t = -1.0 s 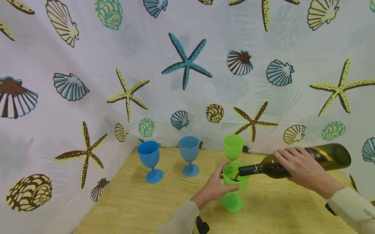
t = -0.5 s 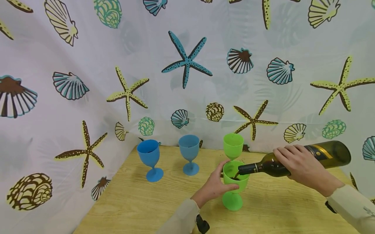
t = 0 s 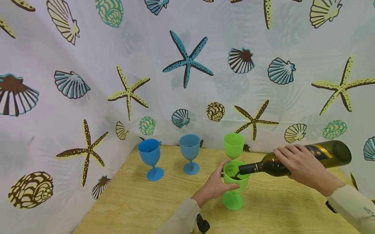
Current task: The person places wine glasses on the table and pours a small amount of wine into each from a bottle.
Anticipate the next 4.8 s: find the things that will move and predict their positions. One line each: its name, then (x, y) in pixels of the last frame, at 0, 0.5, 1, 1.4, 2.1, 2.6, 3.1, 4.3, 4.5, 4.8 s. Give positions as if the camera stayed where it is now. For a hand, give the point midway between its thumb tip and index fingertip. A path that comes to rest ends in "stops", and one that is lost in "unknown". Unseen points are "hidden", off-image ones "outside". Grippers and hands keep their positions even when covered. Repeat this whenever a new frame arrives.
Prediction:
dark green wine bottle: (301, 159) (301, 159) (301, 158) (301, 158) (301, 156) (300, 157) (300, 157) (297, 167) (295, 171) (291, 175)
right hand: (261, 159) (261, 158) (261, 158) (258, 151) (258, 150) (259, 150) (259, 151) (260, 162) (258, 165) (256, 167)

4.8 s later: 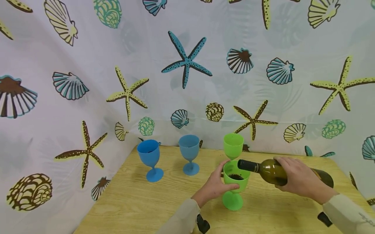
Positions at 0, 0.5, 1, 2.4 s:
dark green wine bottle: (290, 175) (282, 174) (291, 171) hidden
right hand: (256, 167) (254, 165) (267, 156) unknown

